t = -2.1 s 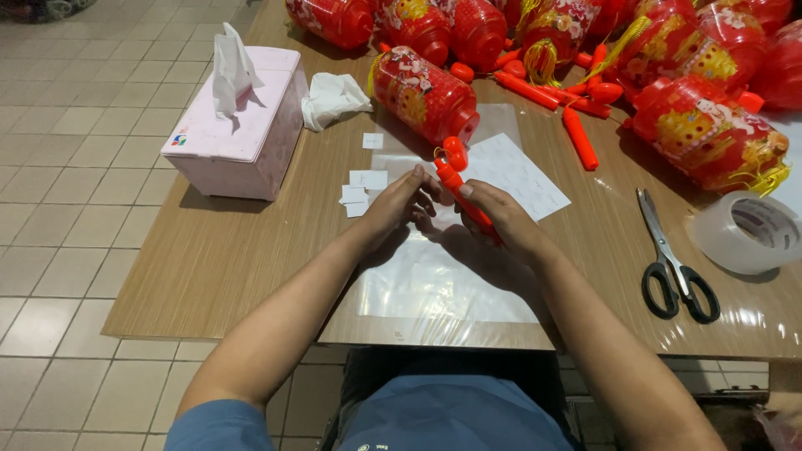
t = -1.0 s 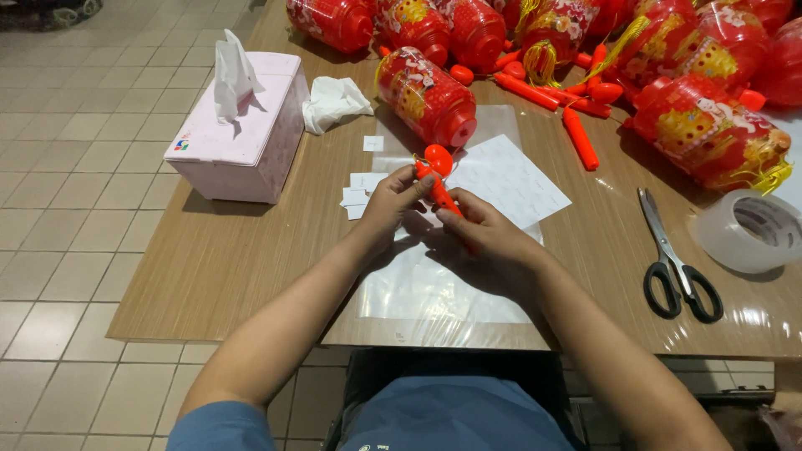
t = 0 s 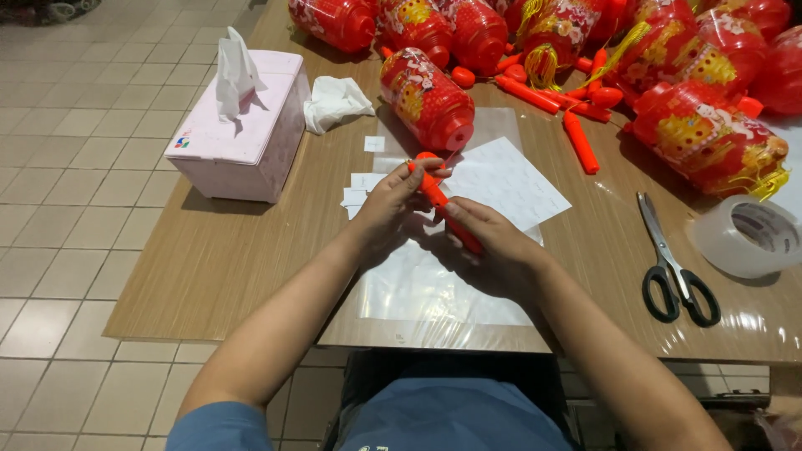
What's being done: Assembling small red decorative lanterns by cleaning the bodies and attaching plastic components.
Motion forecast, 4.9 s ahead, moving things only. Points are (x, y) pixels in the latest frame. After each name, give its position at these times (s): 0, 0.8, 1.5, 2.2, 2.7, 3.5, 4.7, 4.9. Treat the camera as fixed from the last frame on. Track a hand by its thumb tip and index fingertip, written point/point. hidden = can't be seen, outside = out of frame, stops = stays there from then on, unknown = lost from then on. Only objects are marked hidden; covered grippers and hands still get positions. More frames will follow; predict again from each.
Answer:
red plastic handle tube: (456, 222) (465, 217) (464, 213) (456, 199) (483, 176) (454, 195) (468, 186) (484, 179)
red handle cap with heart pendant: (425, 169) (429, 168) (433, 165) (408, 164) (434, 202) (448, 214) stops
blue and white battery: hidden hidden hidden (427, 182) (460, 154) (419, 213) (433, 220) (429, 216)
left hand: (425, 162)/(442, 164) (425, 165)/(435, 164) (428, 160)/(433, 165) (411, 156)/(413, 160) (442, 203)/(434, 244) (406, 163)/(458, 192) (424, 175)/(457, 205) (430, 175)/(456, 200)
right hand: (443, 204)/(430, 224) (449, 199)/(433, 213) (439, 202)/(427, 216) (449, 215)/(457, 201) (471, 187)/(484, 176) (460, 212)/(449, 193) (478, 203)/(460, 183) (490, 191)/(475, 174)

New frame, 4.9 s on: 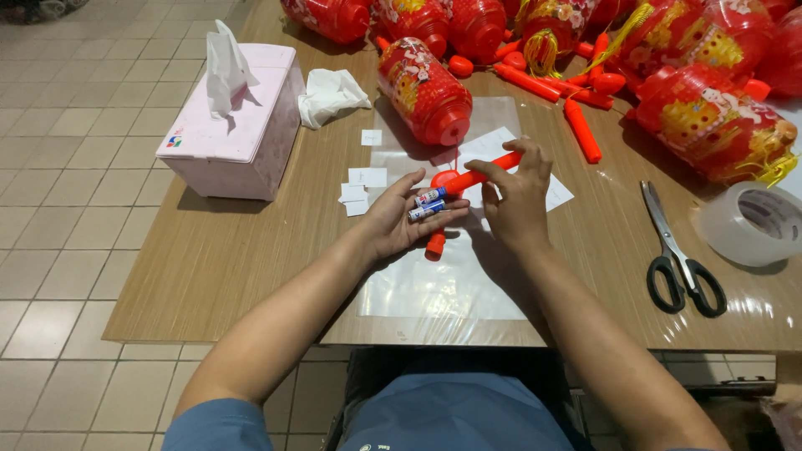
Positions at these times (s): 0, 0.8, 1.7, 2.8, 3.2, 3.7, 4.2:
red plastic handle tube: (481, 173) (485, 191) (481, 200) stops
blue and white battery: (426, 210) (439, 197) (473, 170) (584, 146) stops
blue and white battery: (430, 197) (426, 211) (418, 207) (411, 202) (418, 199) (439, 212) (446, 224)
left hand: (427, 168)/(454, 193) (436, 188)/(442, 191) (435, 174)/(440, 191) (419, 181)/(430, 177) (423, 197)/(428, 182) (456, 226)/(463, 208) (460, 238)/(466, 186)
right hand: (489, 183)/(473, 166) (480, 202)/(490, 177) (483, 176)/(475, 156) (571, 155)/(586, 152) (569, 161)/(609, 142) (455, 222)/(452, 207) (456, 235)/(456, 230)

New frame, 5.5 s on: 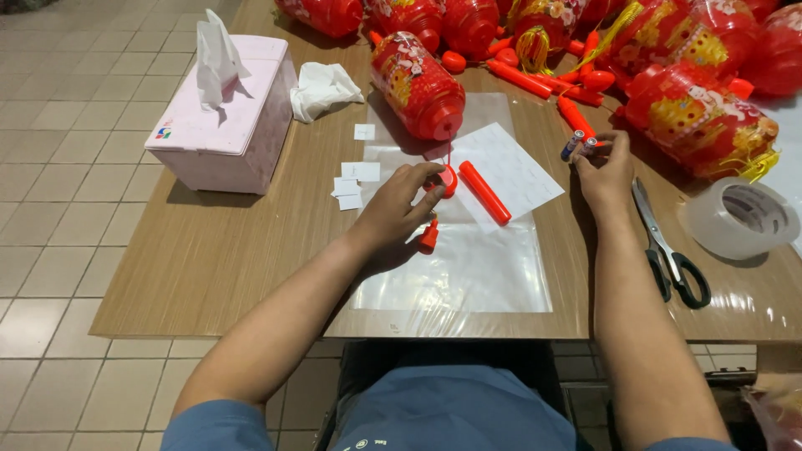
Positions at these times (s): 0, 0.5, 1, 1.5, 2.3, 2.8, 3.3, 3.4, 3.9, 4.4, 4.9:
red plastic handle tube: (485, 192) (485, 192) (477, 151) (465, 177) (467, 177) (464, 179) (464, 182) (462, 184) (465, 187) (460, 185) (457, 187)
red handle cap with heart pendant: (441, 188) (437, 190) (426, 173) (417, 164) (418, 168) (419, 170) (420, 164) stops
left hand: (442, 192)/(444, 172) (445, 224)/(444, 207) (429, 171)/(426, 169) (424, 158)/(415, 152) (430, 167)/(418, 170) (433, 171)/(420, 173) (435, 172)/(429, 170) (434, 175)/(429, 171) (434, 181)/(433, 171) (435, 172)/(421, 145) (425, 166)/(419, 184)
right hand: (577, 158)/(598, 138) (551, 154)/(575, 138) (477, 162)/(486, 155) (446, 194)/(449, 169) (454, 195)/(454, 170) (456, 198)/(453, 175) (455, 196)/(447, 178) (454, 195)/(442, 182) (457, 204)/(453, 187) (457, 203)/(451, 193) (443, 201)/(441, 188)

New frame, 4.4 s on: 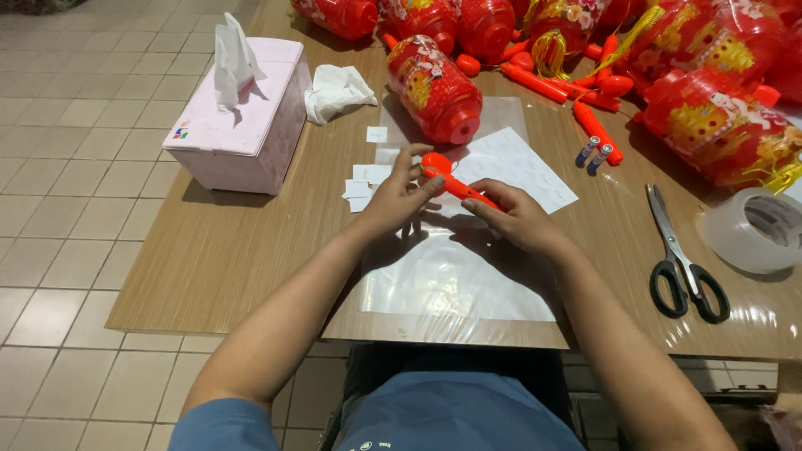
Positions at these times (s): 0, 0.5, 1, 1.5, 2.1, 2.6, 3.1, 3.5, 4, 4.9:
red plastic handle tube: (470, 195) (463, 197) (466, 198) (477, 212) (464, 208) (467, 205) (480, 215) (467, 199) stops
red handle cap with heart pendant: (436, 169) (431, 167) (436, 168) (442, 167) (443, 169) (446, 174) stops
left hand: (446, 178)/(432, 150) (436, 171)/(430, 189) (440, 171)/(431, 195) (442, 188)/(447, 188) (439, 189)/(435, 198) (444, 177)/(436, 204) (450, 196)/(448, 196) (438, 175)/(432, 191) stops
right hand: (468, 209)/(461, 199) (453, 207)/(452, 193) (455, 213)/(458, 191) (472, 205)/(458, 223) (456, 214)/(451, 221) (456, 215)/(455, 198) (474, 198)/(465, 232) (452, 211)/(460, 195) (454, 212)/(461, 192) (450, 209)/(454, 202)

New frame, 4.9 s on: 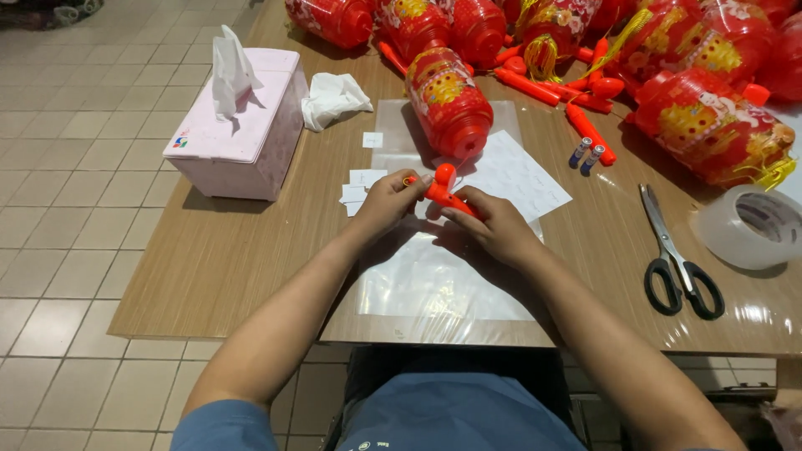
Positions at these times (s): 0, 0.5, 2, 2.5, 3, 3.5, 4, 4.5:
red decorated lantern: (449, 105) (449, 105) (449, 105) (433, 98) (405, 106) (427, 107) stops
red plastic handle tube: (457, 205) (464, 226) (463, 217) (483, 190) (457, 128) (419, 173) (427, 193) (454, 187)
red handle cap with heart pendant: (440, 180) (440, 186) (439, 188) (438, 211) (449, 214) (461, 216) (473, 219) (478, 209)
crumpled white tissue: (333, 99) (333, 99) (340, 95) (350, 96) (497, 185) (476, 182) (443, 180) (424, 151)
left hand: (430, 178)/(423, 197) (425, 164)/(423, 190) (351, 140)/(345, 117) (345, 112)/(341, 117) (478, 231)/(468, 210) (461, 212)/(468, 198) (451, 207)/(438, 208) (420, 195)/(415, 179)
right hand: (445, 212)/(450, 206) (453, 202)/(442, 238) (465, 241)/(466, 215) (483, 193)/(482, 177) (501, 138)/(472, 144) (503, 140)/(475, 154) (466, 195)/(461, 185) (466, 196)/(463, 183)

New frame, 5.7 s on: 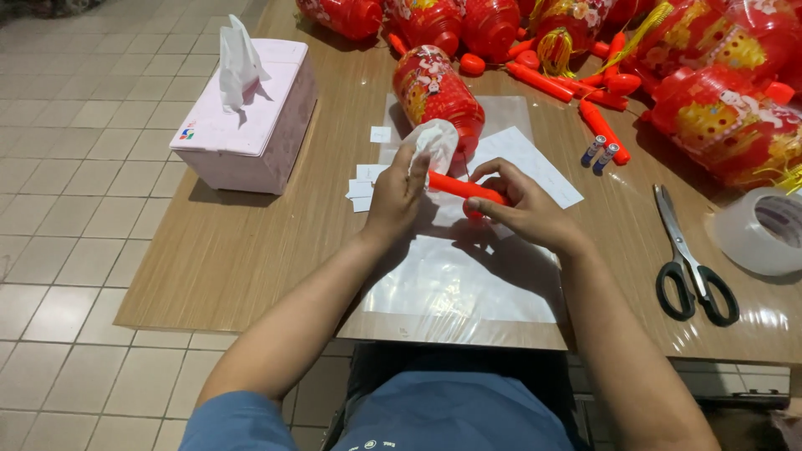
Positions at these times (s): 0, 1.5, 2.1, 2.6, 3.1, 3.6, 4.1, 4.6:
red plastic handle tube: (466, 189) (465, 176) (465, 176) (465, 173) (466, 177) (461, 179) (464, 183) (472, 155)
crumpled white tissue: (431, 147) (415, 141) (418, 139) (415, 139) (418, 149) (419, 146) (421, 148) (449, 168)
left hand: (428, 150)/(434, 151) (429, 157)/(418, 154) (427, 154)/(419, 157) (427, 147)/(423, 146) (432, 159)/(426, 153) (431, 155)/(423, 154) (433, 161)/(421, 161) (441, 160)/(448, 146)
right hand: (469, 207)/(469, 182) (473, 193)/(472, 171) (474, 188)/(469, 169) (477, 190)/(475, 169) (477, 189)/(473, 169) (484, 188)/(469, 181) (489, 180)/(470, 189) (482, 180)/(481, 165)

